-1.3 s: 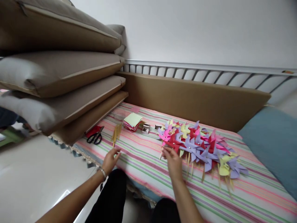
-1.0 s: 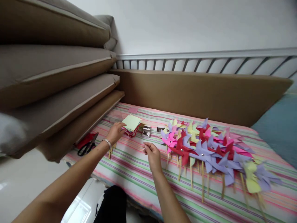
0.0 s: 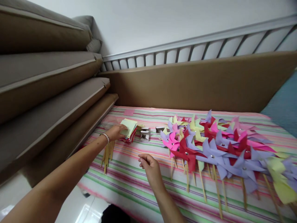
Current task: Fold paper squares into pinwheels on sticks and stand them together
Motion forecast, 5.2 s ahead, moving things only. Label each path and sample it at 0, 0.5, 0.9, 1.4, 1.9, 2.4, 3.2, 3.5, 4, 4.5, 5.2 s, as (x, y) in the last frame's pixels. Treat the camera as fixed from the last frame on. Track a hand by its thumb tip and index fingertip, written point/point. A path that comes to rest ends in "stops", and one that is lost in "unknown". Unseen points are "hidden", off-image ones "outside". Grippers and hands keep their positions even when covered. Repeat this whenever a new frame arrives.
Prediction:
pale green paper square: (129, 127) (129, 126) (128, 127) (125, 129) (144, 152) (146, 149) (147, 147) (141, 145) (140, 147) (144, 144) (136, 143)
left hand: (124, 136)/(128, 130) (125, 135)/(128, 130) (124, 133)/(128, 132) (121, 132)/(123, 132) (139, 147)/(141, 146) (140, 149)/(143, 148) (138, 143)/(144, 145) (140, 146)/(140, 148) (136, 145)/(138, 143) (137, 143)/(141, 141) (138, 144)/(138, 142)
right hand: (140, 158)/(139, 156) (140, 158)/(138, 156) (139, 157)/(138, 156) (151, 147)/(150, 145) (149, 149)/(148, 147) (153, 150)/(155, 140) (151, 154)/(142, 152) (141, 161)/(134, 162) (150, 154)/(146, 152) (147, 150)/(150, 145) (147, 155)/(143, 148)

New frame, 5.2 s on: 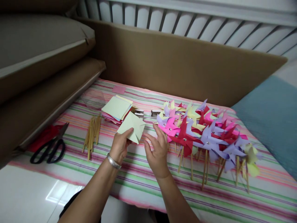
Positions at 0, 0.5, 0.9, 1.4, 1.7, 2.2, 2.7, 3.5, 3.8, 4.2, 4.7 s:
pale green paper square: (132, 127) (138, 129) (145, 132) (145, 133) (144, 137) (148, 141) (137, 133) (135, 132) (136, 131) (139, 130) (143, 134)
left hand: (135, 129)/(133, 126) (140, 132)/(138, 126) (146, 135)/(146, 130) (148, 138)/(148, 131) (145, 139)/(145, 134) (149, 142)/(149, 138) (137, 133)/(136, 131) (135, 132)/(135, 130) (137, 135)/(135, 131) (139, 134)/(138, 132) (143, 138)/(143, 138)
right hand: (147, 141)/(143, 134) (142, 140)/(140, 141) (147, 137)/(146, 138) (147, 137)/(147, 138) (149, 138)/(153, 128) (149, 141)/(151, 130) (152, 137)/(155, 126) (142, 144)/(137, 143) (140, 143)/(139, 142) (143, 141)/(141, 141) (144, 140)/(144, 141)

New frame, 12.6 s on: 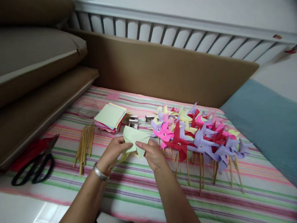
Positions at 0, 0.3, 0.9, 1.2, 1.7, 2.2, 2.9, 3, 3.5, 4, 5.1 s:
pale green paper square: (136, 141) (142, 137) (124, 138) (125, 141) (137, 154) (140, 153) (139, 144) (136, 143) (123, 137) (132, 143) (133, 146)
left hand: (134, 144)/(136, 142) (140, 141)/(140, 140) (121, 140)/(122, 138) (123, 141)/(125, 140) (134, 157)/(135, 157) (138, 152)/(136, 150) (140, 143)/(139, 141) (137, 142)/(136, 140) (123, 135)/(123, 132) (134, 143)/(134, 141) (137, 148)/(137, 145)
right hand: (137, 142)/(135, 136) (141, 139)/(139, 133) (131, 150)/(127, 149) (132, 150)/(131, 145) (138, 153)/(138, 136) (138, 151)/(138, 133) (140, 141)/(144, 130) (142, 139)/(146, 129) (137, 150)/(131, 147) (136, 147)/(135, 149) (138, 145)/(136, 146)

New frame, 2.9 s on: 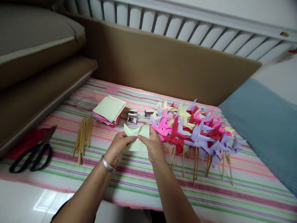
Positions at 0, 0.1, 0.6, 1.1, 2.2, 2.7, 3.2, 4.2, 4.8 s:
pale green paper square: (137, 137) (135, 136) (122, 130) (131, 136) (131, 139) (138, 145) (139, 139) (120, 130) (121, 131)
left hand: (139, 136)/(138, 134) (135, 134)/(135, 133) (122, 128)/(122, 125) (133, 136)/(133, 134) (135, 140)/(136, 138) (137, 148)/(137, 149) (138, 136)/(135, 126) (121, 128)/(122, 127) (123, 129)/(123, 127)
right hand: (139, 134)/(143, 123) (141, 132)/(145, 122) (136, 142)/(129, 139) (134, 140)/(134, 141) (136, 138)/(134, 139) (140, 146)/(135, 130) (142, 138)/(143, 126) (133, 142)/(128, 137) (135, 140)/(131, 139)

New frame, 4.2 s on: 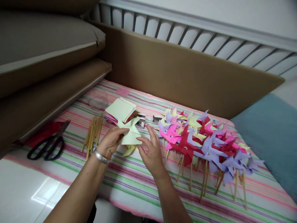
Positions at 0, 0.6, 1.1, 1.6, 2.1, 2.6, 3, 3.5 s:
pale green paper square: (130, 131) (131, 133) (132, 134) (139, 139) (139, 139) (140, 138) (140, 140) (129, 130)
left hand: (132, 130)/(132, 129) (134, 131)/(132, 129) (135, 133)/(134, 131) (144, 140)/(144, 137) (144, 141)/(144, 139) (143, 140)/(142, 137) (144, 141)/(144, 138) (130, 129)/(130, 125)
right hand: (142, 145)/(137, 140) (144, 144)/(140, 142) (143, 143)/(138, 142) (145, 141)/(142, 141) (145, 141)/(144, 140) (153, 137)/(158, 129) (144, 141)/(143, 142) (148, 139)/(146, 136)

